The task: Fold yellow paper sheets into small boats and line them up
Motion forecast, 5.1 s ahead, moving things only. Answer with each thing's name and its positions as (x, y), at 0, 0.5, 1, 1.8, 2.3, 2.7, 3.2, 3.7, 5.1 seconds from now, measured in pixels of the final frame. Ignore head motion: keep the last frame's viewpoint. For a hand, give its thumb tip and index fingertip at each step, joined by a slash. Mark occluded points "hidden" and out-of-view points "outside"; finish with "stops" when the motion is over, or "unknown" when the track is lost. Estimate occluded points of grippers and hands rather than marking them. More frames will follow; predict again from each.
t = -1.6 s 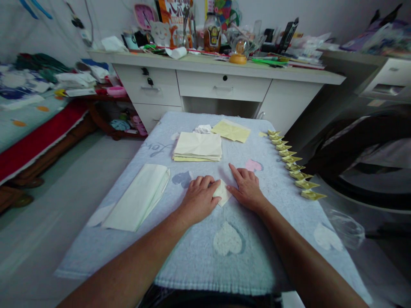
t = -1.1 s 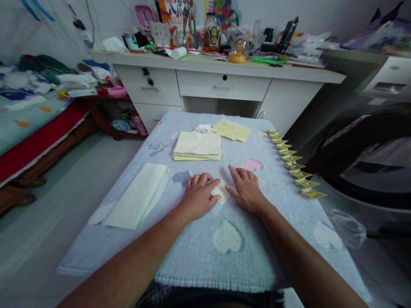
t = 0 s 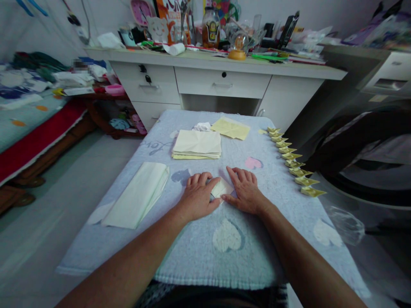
left hand: (220, 199)/(221, 180) (219, 202)/(221, 180) (219, 202)/(220, 179) (208, 184)/(210, 168) (216, 201)/(221, 194) (220, 193)/(221, 193) (216, 195)/(216, 192) (214, 192)/(213, 192) (215, 188)/(210, 191)
right hand: (222, 196)/(227, 168) (228, 190)/(231, 165) (233, 184)/(232, 165) (223, 193)/(221, 184) (227, 203)/(223, 193) (224, 199)/(224, 189) (230, 191)/(226, 193) (222, 190)/(221, 193) (229, 188)/(231, 189)

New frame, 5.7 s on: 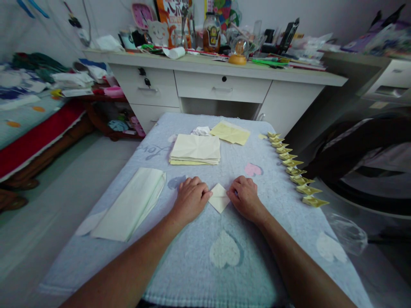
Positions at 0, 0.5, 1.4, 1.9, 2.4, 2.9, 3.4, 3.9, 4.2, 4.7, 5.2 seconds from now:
left hand: (210, 193)/(206, 196) (210, 192)/(206, 196) (210, 193)/(220, 190) (213, 194)/(221, 189) (213, 195)/(220, 190) (214, 195)/(219, 188) (208, 194)/(205, 191) (202, 192)/(202, 192) (211, 192)/(211, 188) stops
right hand: (229, 191)/(230, 195) (229, 190)/(231, 194) (234, 187)/(235, 192) (231, 193)/(232, 192) (233, 192)/(233, 192) (225, 199)/(215, 198) (225, 201)/(215, 199) (225, 201)/(215, 199) (223, 203)/(212, 198) (229, 205)/(220, 203) (236, 202)/(231, 204)

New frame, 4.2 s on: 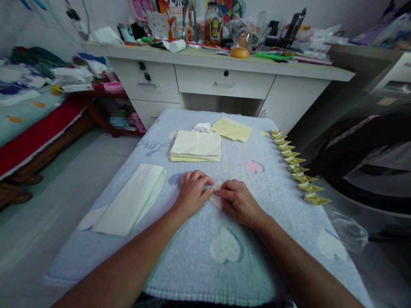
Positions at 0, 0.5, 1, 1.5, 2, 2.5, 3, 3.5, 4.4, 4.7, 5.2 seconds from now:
small folded pale yellow paper: (218, 195) (219, 195) (220, 194) (220, 195) (221, 198) (222, 192) (225, 184) (221, 192) (219, 190) stops
left hand: (212, 189)/(212, 185) (212, 190)/(211, 186) (212, 190)/(211, 185) (215, 192)/(217, 182) (223, 193)/(218, 190) (221, 189)/(216, 185) (224, 190)/(219, 186) (211, 191)/(216, 192) (212, 197)/(210, 199) (211, 192)/(211, 198) (210, 191)/(207, 197)
right hand: (224, 200)/(213, 195) (229, 202)/(220, 200) (237, 199)/(231, 201) (223, 194)/(224, 186) (222, 192)/(222, 192) (231, 184)/(224, 186) (224, 191)/(226, 190) (232, 193)/(224, 190) (225, 196)/(225, 197) (226, 192)/(227, 194) (227, 190)/(229, 193)

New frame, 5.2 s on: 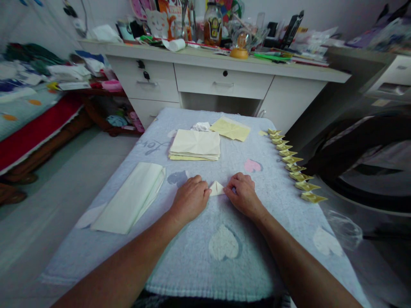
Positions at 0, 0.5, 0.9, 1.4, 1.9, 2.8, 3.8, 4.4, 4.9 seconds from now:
left hand: (209, 190)/(206, 195) (209, 190)/(208, 189) (214, 193)/(222, 192) (217, 192)/(221, 193) (217, 192)/(220, 193) (216, 192)/(221, 189) (204, 192)/(206, 183) (215, 192)/(221, 189) (214, 192)/(221, 190)
right hand: (226, 188)/(227, 192) (225, 188)/(228, 192) (224, 188)/(228, 192) (224, 188)/(229, 191) (231, 182)/(232, 188) (221, 188)/(225, 184) stops

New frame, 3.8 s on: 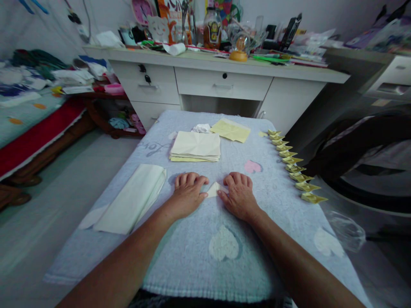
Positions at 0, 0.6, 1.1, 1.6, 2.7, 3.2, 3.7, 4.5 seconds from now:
small folded pale yellow paper: (215, 190) (215, 190) (216, 191) (217, 191) (218, 188) (220, 181) (222, 181) (222, 188)
left hand: (204, 193)/(207, 184) (216, 193)/(221, 190) (214, 193)/(221, 191) (215, 200)/(222, 191) (216, 186)/(218, 189) (207, 176)/(211, 170) (219, 195)/(218, 183) (225, 200)/(219, 190)
right hand: (219, 191)/(224, 185) (220, 190)/(224, 183) (229, 189)/(224, 184) (229, 191)/(225, 187) (222, 190)/(221, 191) (225, 188)/(223, 192) (223, 189)/(227, 190) (220, 193)/(227, 194)

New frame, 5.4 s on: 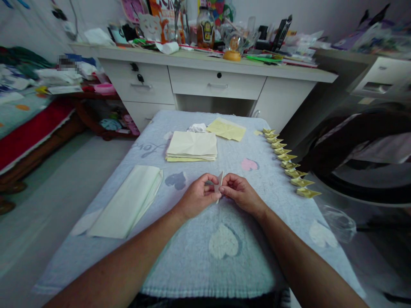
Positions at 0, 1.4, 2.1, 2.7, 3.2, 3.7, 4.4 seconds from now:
left hand: (223, 195)/(217, 185) (220, 194)/(216, 182) (215, 185)/(215, 179) (219, 191)/(214, 175) (220, 191)/(216, 192) (221, 196)/(217, 195) (221, 192)/(216, 187)
right hand: (220, 189)/(225, 189) (219, 188)/(224, 186) (225, 187)/(221, 181) (222, 184)/(222, 183) (221, 184)/(224, 187) (220, 185)/(222, 189) (218, 188)/(220, 192)

